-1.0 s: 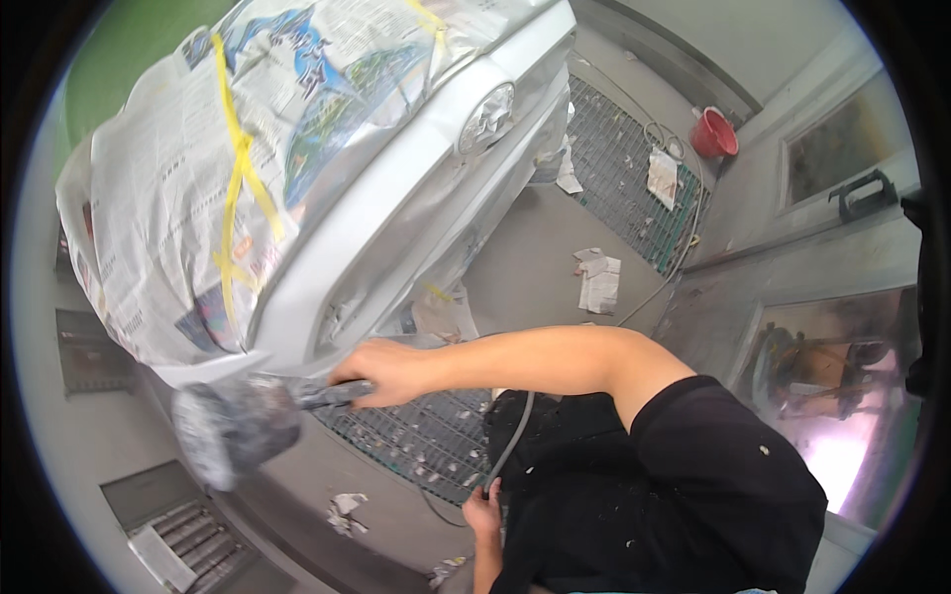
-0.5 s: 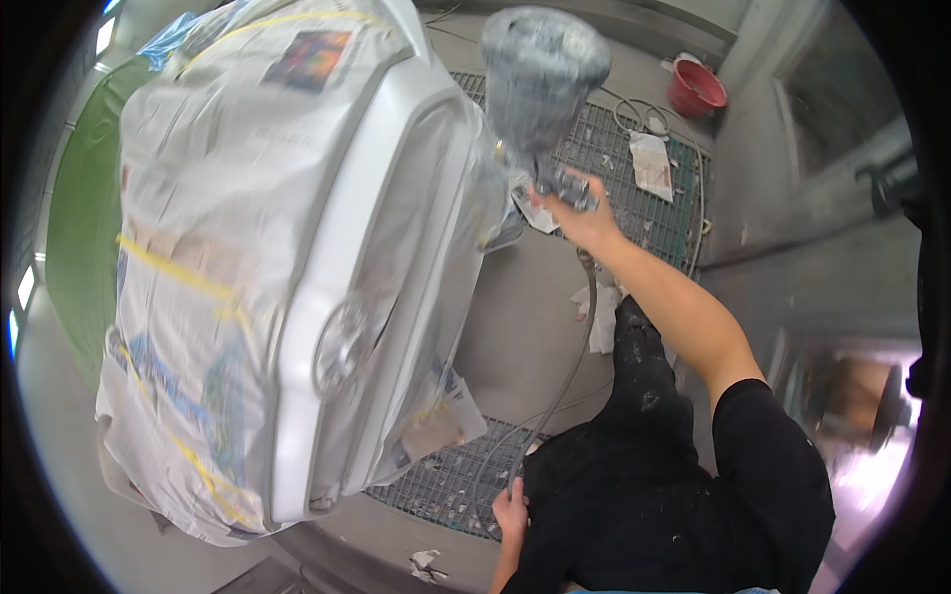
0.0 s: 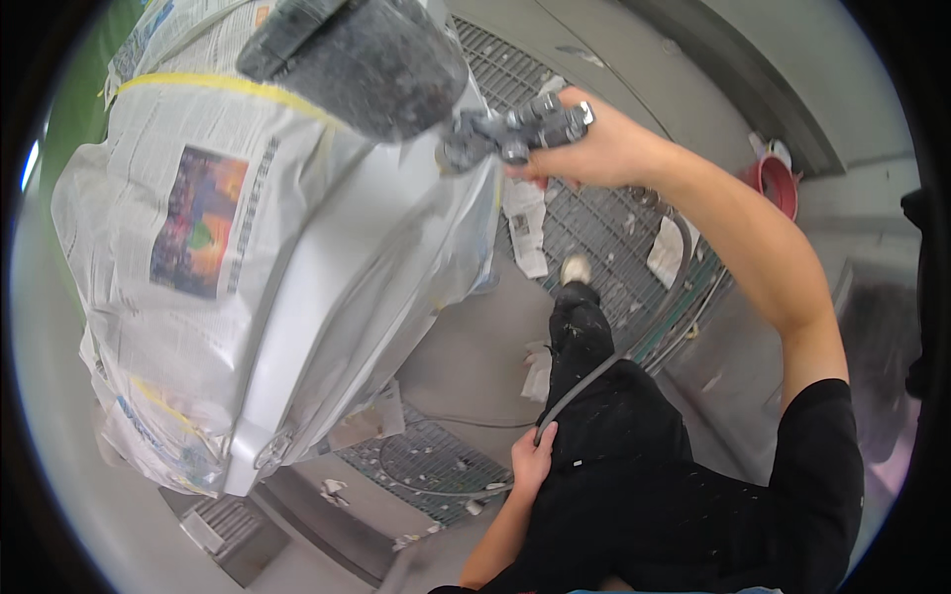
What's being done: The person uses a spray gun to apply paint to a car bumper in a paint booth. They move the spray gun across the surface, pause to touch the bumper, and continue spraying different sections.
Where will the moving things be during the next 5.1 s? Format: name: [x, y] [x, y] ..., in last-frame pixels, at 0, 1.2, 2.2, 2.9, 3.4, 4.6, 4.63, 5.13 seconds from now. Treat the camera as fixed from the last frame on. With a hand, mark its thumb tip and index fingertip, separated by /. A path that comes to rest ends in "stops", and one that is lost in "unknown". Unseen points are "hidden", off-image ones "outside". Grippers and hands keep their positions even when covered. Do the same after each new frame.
gray spray gun with paint cup: [431, 111] [494, 156] [532, 127] [527, 111] [491, 12] outside outside outside
dark gray air hose: [602, 368] [610, 203] [597, 187] [586, 185] [550, 118] [561, 57] [559, 53] [558, 23]
left hand: [552, 424]/[546, 446] [631, 253]/[641, 269] [612, 266]/[620, 276] [600, 245]/[608, 259] [574, 166]/[585, 181] [583, 121]/[591, 136] [583, 118]/[590, 133] [595, 95]/[604, 111]
right hand: [511, 169]/[531, 168] [552, 133]/[532, 135] [554, 139]/[554, 136] [562, 123]/[556, 123] [499, 32]/[497, 32] outside outside outside

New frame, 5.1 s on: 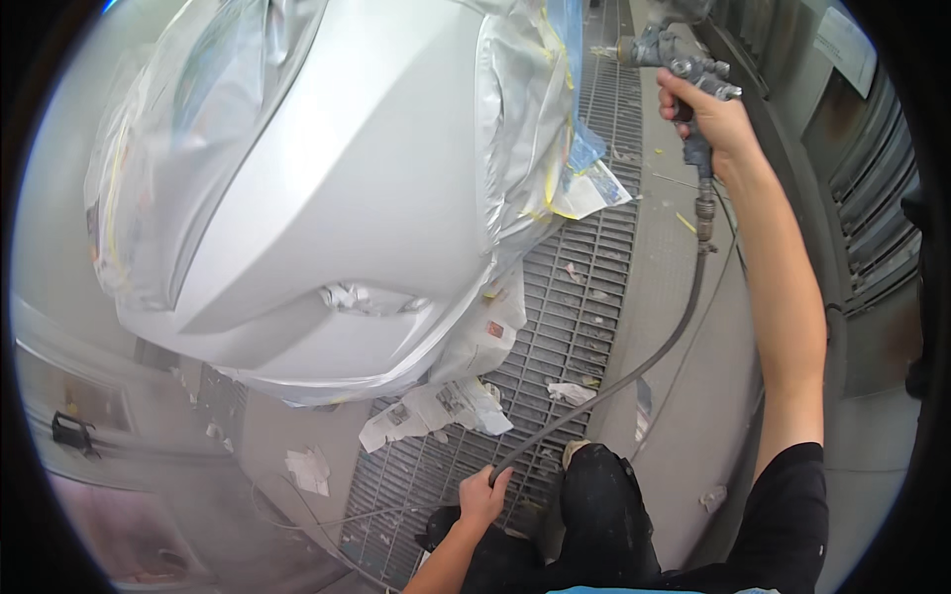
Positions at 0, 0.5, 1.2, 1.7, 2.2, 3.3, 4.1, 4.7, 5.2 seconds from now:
gray spray gun with paint cup: [678, 62] outside [682, 44] [430, 409] [545, 433] [583, 494] [590, 485] [690, 562] hidden
dark gray air hose: [632, 377] [702, 444] [616, 527] [423, 576] [378, 557] outside outside outside outside
left hand: [511, 468]/[495, 483] [580, 565]/[551, 575] outside outside outside outside outside outside outside
right hand: [657, 73]/[661, 89] outside [665, 57]/[656, 69] [345, 482]/[343, 465] [499, 438]/[500, 436] [549, 505]/[559, 494] [559, 499]/[570, 486] [627, 576]/[650, 547] unknown

